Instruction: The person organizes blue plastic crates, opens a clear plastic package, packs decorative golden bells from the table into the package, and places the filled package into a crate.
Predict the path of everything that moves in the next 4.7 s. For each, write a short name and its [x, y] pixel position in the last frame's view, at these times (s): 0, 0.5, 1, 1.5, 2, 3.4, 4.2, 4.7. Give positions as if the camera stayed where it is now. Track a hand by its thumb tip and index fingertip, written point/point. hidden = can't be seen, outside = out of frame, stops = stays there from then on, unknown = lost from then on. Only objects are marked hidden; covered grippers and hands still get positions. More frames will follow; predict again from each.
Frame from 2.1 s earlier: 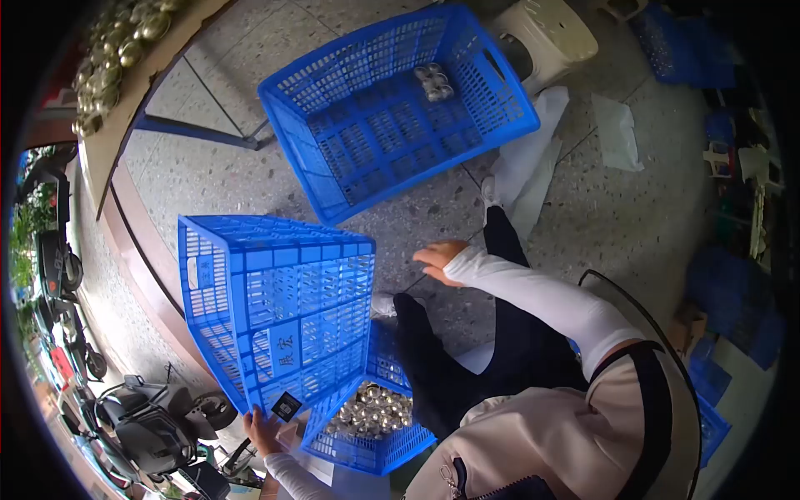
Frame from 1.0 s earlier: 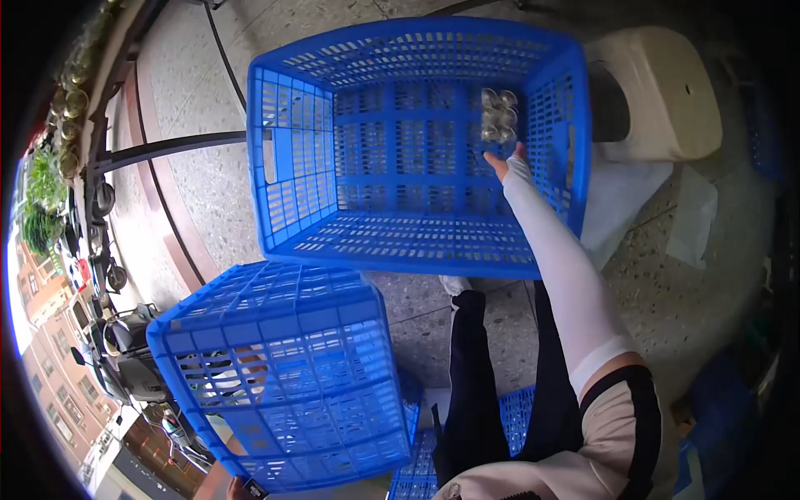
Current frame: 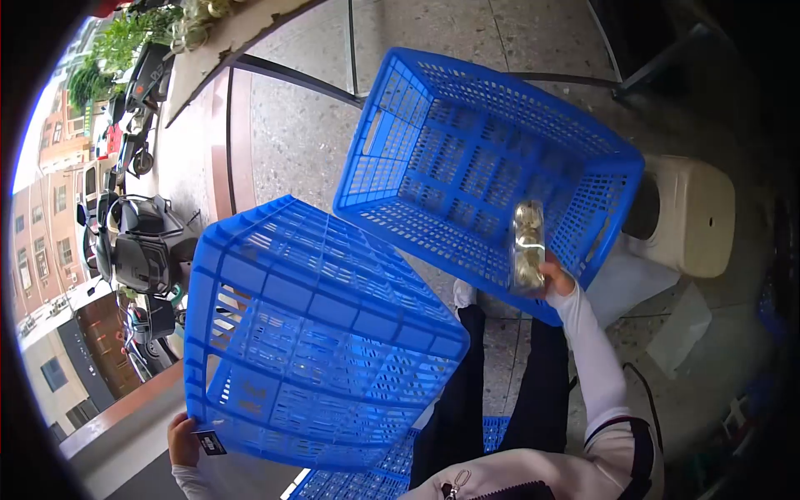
blue plastic crate: [319, 337] [253, 368] [421, 416] [434, 472] outside [533, 361] [556, 291] [543, 266]
filled clear package of bells: [529, 247] [482, 466] [670, 333] [629, 404] [640, 346] [578, 331] [668, 287] [627, 256]
clear plastic package with black label: [215, 450] outside hidden outside hidden outside outside outside
right hand: [541, 267]/[527, 245] [506, 446]/[472, 438] [680, 340]/[651, 333] [644, 397]/[613, 395] [671, 337]/[617, 331] [559, 256]/[480, 241] [677, 76]/[673, 47] [620, 50]/[599, 44]

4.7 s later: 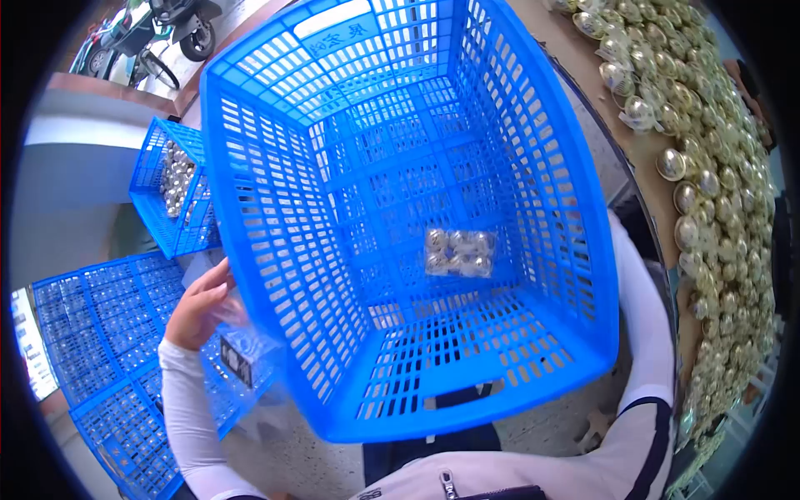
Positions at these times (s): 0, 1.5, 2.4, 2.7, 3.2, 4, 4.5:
blue plastic crate: [406, 225] [397, 192] [378, 193] [355, 157] stops
filled clear package of bells: [459, 252] [496, 240] [499, 228] [495, 233] [495, 233] [495, 233] hidden
clear plastic package with black label: [244, 372] [256, 296] [241, 268] [198, 325] hidden hidden [659, 356]
beige plastic stool: [533, 378] [533, 378] [533, 378] [547, 374] [666, 463] hidden hidden
left hand: [225, 286]/[243, 258] [256, 202]/[259, 206] [228, 219]/[241, 215] [128, 196]/[168, 174] unknown
right hand: [581, 197]/[576, 186] [565, 250]/[572, 237] [561, 298]/[569, 287] [527, 397]/[531, 393] [714, 461]/[728, 420] unknown

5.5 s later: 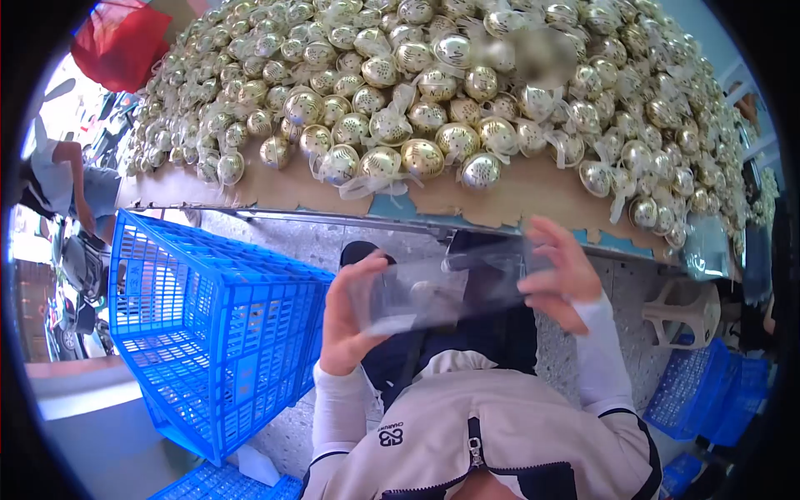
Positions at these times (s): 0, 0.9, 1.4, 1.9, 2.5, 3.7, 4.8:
clear plastic package with black label: [450, 287] [368, 310] [363, 246] [436, 248] [445, 235] [430, 219] [370, 276]
golden bell with ribbon: [422, 157] [417, 159] [437, 128] [565, 201] [562, 226] [385, 209] [327, 278]
left hand: [388, 328]/[365, 263] [310, 330]/[287, 289] [306, 255]/[288, 218] [372, 250]/[353, 209] [372, 233]/[358, 201] [372, 231]/[363, 197] [288, 292]/[295, 267]
right hand: [525, 308]/[522, 275] [439, 182]/[420, 142] [448, 156]/[430, 102] [569, 221]/[566, 191] [550, 258]/[563, 210] [395, 232]/[384, 187] [417, 168]/[379, 147]

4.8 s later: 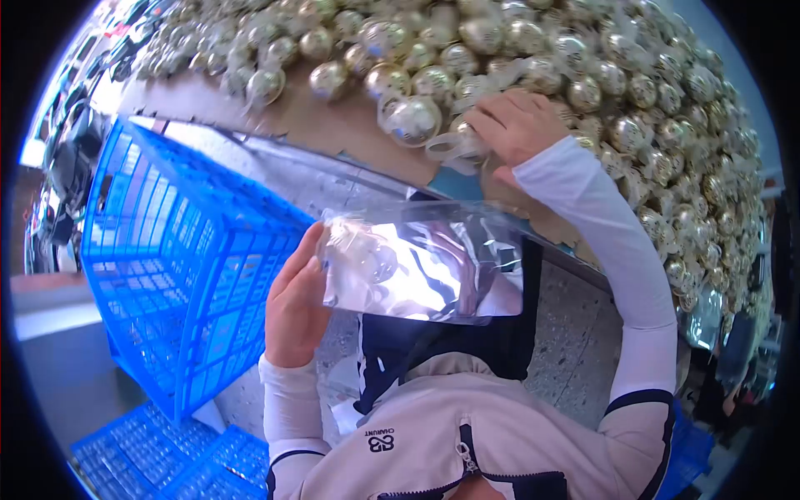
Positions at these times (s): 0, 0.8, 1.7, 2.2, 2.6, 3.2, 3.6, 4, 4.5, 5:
clear plastic package with black label: [422, 262] [530, 276] [511, 227] [523, 222] [513, 225] [503, 243] [476, 244] [480, 231] [465, 259] [450, 293]
golden bell with ribbon: [362, 250] [485, 218] [460, 174] [476, 178] [465, 176] [459, 182] [429, 181] [430, 171] [413, 195] [393, 245]
golden bell with ribbon: [468, 135] [624, 251] [600, 241] [530, 257] [445, 234] [424, 234] [390, 230] [395, 224] [383, 250] [378, 293]
golden bell with ribbon: [561, 181] [561, 181] [561, 181] [561, 181] [561, 181] [561, 181] [558, 184] [609, 230] [606, 244] hidden
golden bell with ribbon: [543, 142] [543, 142] [543, 142] [543, 142] [543, 142] [543, 142] [543, 142] [543, 142] [543, 142] [536, 126]
left hand: [316, 260]/[325, 228] [444, 244]/[452, 200] [428, 187]/[432, 154] [448, 201]/[451, 161] [437, 195]/[438, 165] [431, 204]/[428, 165] [397, 202]/[402, 165] [398, 192]/[400, 163] [380, 220]/[378, 186] [367, 272]/[369, 237]
right hand: [505, 156]/[479, 117] [624, 270]/[647, 231] [597, 271]/[616, 222] [537, 281]/[536, 227] [472, 244]/[477, 209] [547, 284]/[533, 272] [551, 204]/[574, 167] [598, 249]/[624, 211] [601, 248]/[608, 224] [538, 156]/[530, 130]

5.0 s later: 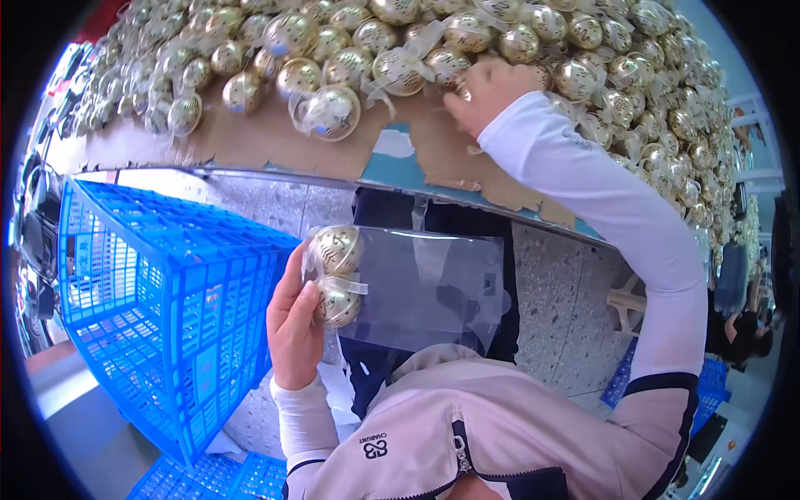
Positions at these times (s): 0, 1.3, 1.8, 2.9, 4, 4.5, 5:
clear plastic package with black label: [406, 287] [380, 327] [397, 261] [341, 279] [353, 288] [344, 293] [351, 285]
golden bell with ribbon: [335, 250] [328, 301] [344, 232] [337, 200] [348, 211] [344, 216] [333, 214]
golden bell with ribbon: [335, 301] [348, 331] [343, 280] [285, 228] [298, 240] [294, 240] [289, 241]
golden bell with ribbon: [470, 87] hidden [382, 199] [589, 270] hidden hidden hidden
golden bell with ribbon: hidden hidden [331, 124] [331, 124] [331, 124] [331, 122] [518, 244]
left hand: [312, 285]/[309, 247] [327, 321]/[320, 286] [329, 263]/[322, 227] [281, 195]/[292, 126] [298, 213]/[308, 137] [294, 213]/[309, 150] [283, 213]/[297, 159]
right hand: [477, 120]/[463, 93] [534, 47]/[504, 18] [407, 130]/[367, 91] [595, 320]/[595, 213] [502, 310]/[489, 291] [320, 154]/[341, 99] [519, 238]/[518, 226]

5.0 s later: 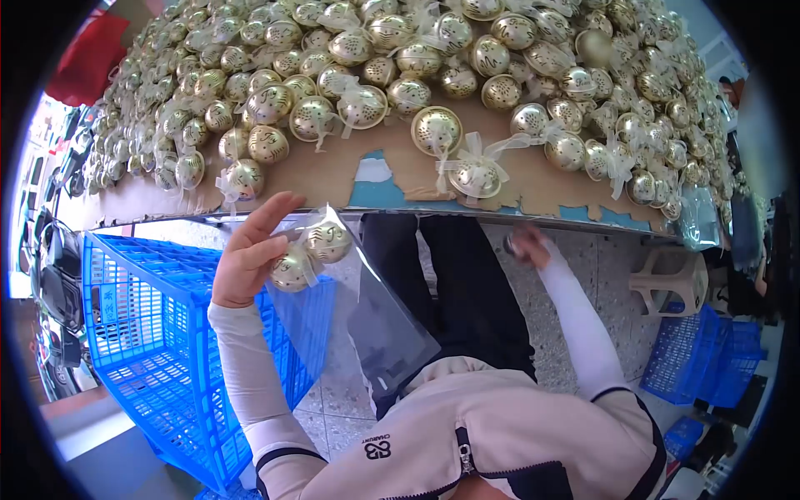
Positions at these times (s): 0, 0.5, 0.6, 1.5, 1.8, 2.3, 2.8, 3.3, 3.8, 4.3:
clear plastic package with black label: [350, 300] [356, 301] [354, 302] [361, 293] [358, 265] [360, 214] [373, 201] [386, 207] [403, 194] [398, 171]
golden bell with ribbon: [326, 240] [326, 238] [326, 239] [305, 232] [288, 217] [285, 204] [309, 185] [322, 180] [345, 176] [334, 153]
golden bell with ribbon: [291, 267] [294, 268] [294, 270] [280, 275] [286, 269] [296, 252] [317, 233] [325, 229] [354, 227] hidden
golden bell with ribbon: [475, 175] [475, 175] [475, 175] [475, 175] [475, 175] [496, 180] [497, 160] [443, 216] [389, 185] [387, 152]
left hand: [282, 244]/[289, 197] [284, 244]/[291, 197] [283, 244]/[289, 197] [260, 251]/[263, 208] [249, 252]/[249, 219] [261, 242]/[256, 216] [287, 219]/[276, 194] [300, 211]/[290, 179] [333, 218]/[324, 176] [379, 204]/[390, 169]
right hand: [515, 237]/[514, 226] [488, 244]/[497, 183] [441, 162]/[471, 110] [524, 221]/[524, 210] [515, 278]/[519, 243] [491, 216]/[497, 154] [498, 189]/[494, 136] [468, 242]/[431, 191] [414, 220]/[388, 155] [430, 192]/[418, 153]

